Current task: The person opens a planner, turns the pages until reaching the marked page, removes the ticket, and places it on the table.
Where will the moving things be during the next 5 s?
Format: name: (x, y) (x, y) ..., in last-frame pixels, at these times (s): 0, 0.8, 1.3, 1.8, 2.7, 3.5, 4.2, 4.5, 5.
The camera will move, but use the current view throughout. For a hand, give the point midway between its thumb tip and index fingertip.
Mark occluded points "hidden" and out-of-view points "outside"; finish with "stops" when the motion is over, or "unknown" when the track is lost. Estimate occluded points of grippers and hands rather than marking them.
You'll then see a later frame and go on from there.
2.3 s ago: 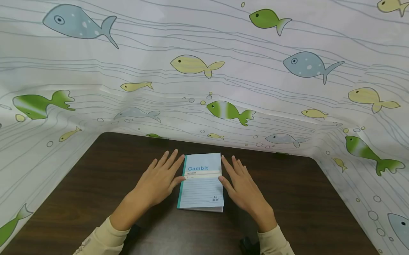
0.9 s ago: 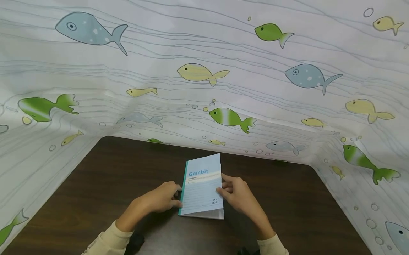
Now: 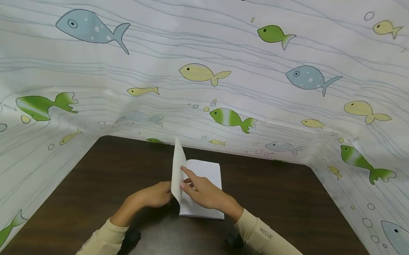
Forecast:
light blue lined notebook: (194, 186) (184, 184) stops
right hand: (176, 175) (167, 195) (170, 199) (197, 185) (211, 172) (210, 173) (213, 171) stops

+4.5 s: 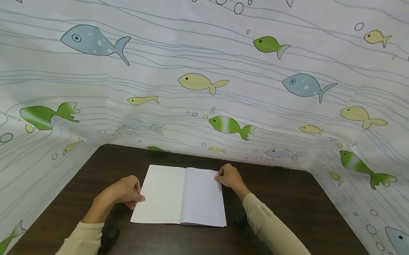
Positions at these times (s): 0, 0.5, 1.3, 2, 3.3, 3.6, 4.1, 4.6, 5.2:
right hand: (214, 179) (214, 176) (205, 162) (193, 157) (160, 166) (154, 171) (150, 187) (148, 191) (149, 191)

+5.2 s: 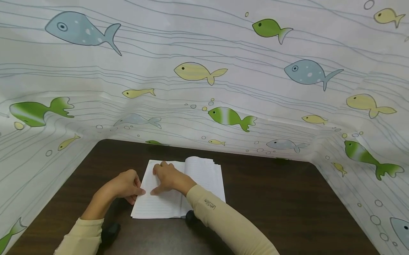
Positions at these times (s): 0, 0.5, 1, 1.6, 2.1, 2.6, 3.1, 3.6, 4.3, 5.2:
right hand: (148, 186) (149, 185) (165, 174) (181, 165) (200, 164) (207, 168) (206, 167) (208, 165) (212, 171) (209, 165)

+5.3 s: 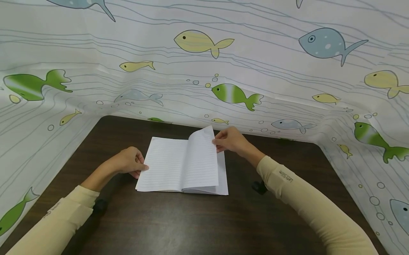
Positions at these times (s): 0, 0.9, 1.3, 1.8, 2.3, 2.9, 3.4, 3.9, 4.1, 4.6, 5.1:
right hand: (210, 143) (196, 140) (190, 141) (185, 141) (179, 142) (172, 143) (164, 145) (157, 150) (155, 151) (152, 150) (153, 159)

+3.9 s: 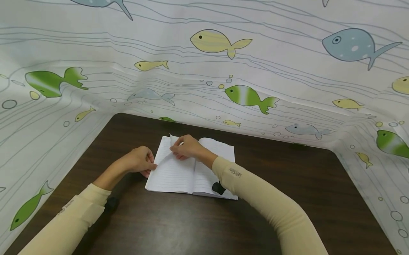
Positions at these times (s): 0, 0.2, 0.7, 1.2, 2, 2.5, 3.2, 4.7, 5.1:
right hand: (167, 150) (165, 150) (163, 150) (163, 159) (165, 160) (166, 160) (175, 167) (214, 151) (215, 153)

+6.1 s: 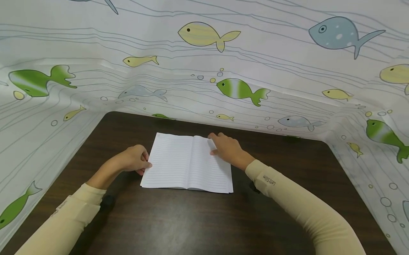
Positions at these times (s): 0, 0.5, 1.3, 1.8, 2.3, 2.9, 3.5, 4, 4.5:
right hand: (206, 146) (212, 146) (215, 144) (215, 142) (215, 140) (216, 140) (213, 138) (206, 135) (199, 134)

